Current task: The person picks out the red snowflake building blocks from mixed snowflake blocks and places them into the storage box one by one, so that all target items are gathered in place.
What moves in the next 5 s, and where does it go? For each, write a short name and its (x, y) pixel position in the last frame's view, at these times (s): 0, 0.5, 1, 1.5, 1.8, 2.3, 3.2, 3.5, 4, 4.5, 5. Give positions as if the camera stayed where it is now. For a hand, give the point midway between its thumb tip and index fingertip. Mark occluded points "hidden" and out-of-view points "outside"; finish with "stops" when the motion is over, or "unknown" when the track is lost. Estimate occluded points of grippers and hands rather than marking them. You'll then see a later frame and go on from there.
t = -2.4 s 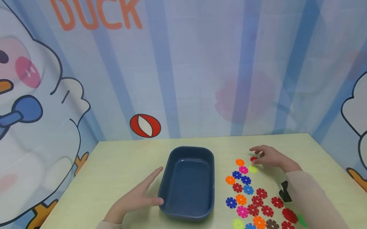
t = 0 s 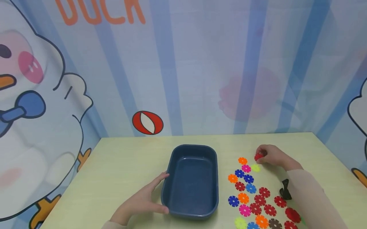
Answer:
red snowflake block: (259, 156) (257, 155) (235, 149) (201, 163) (193, 171) (184, 184) (182, 202) (182, 203) (181, 206) stops
right hand: (250, 155) (248, 153) (229, 146) (199, 159) (191, 167) (183, 180) (181, 194) (182, 195) (182, 195) (182, 190) (201, 178)

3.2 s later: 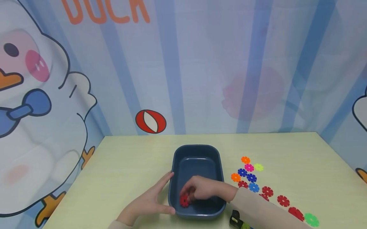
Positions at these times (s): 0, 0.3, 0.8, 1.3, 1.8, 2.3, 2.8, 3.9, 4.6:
right hand: (184, 192) (185, 194) (185, 194) (185, 188) (204, 177) (223, 175) (231, 176) (235, 180) (235, 180)

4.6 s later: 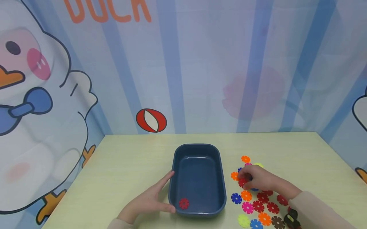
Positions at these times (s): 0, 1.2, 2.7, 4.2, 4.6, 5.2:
red snowflake block: (243, 182) (244, 175) (195, 176) (186, 188) (187, 190) (186, 192)
right hand: (235, 179) (236, 171) (193, 169) (186, 182) stops

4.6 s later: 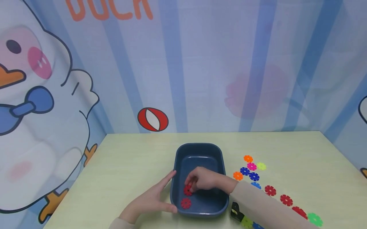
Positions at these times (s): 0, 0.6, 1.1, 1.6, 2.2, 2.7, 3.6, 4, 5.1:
right hand: (188, 183) (188, 184) (187, 180) (202, 173) (234, 176) (253, 177) (261, 181) stops

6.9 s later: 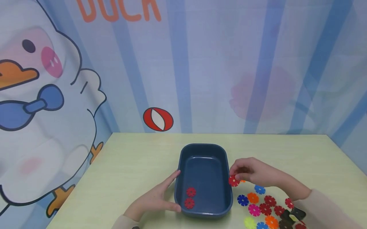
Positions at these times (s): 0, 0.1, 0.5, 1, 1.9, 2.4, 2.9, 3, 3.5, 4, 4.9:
red snowflake block: (235, 181) (229, 182) (214, 189) (203, 195) (200, 201) stops
right hand: (228, 173) (223, 175) (210, 181) (199, 185) (198, 191) (199, 192) (199, 193) (199, 193) (200, 182) (217, 172) (250, 184)

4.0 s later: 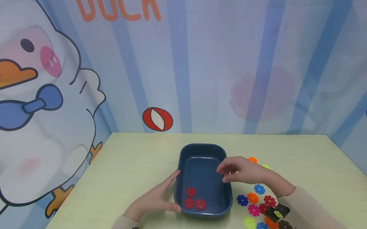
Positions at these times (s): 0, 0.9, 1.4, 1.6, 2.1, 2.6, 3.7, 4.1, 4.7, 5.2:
red snowflake block: (270, 201) (270, 201) (270, 201) (270, 201) (270, 200) (270, 199) (270, 199) (272, 201) (264, 193) (241, 182)
right hand: (216, 172) (249, 184) (257, 188) (258, 190) (259, 192) (259, 193) (260, 193) (261, 192) (254, 184) (234, 174)

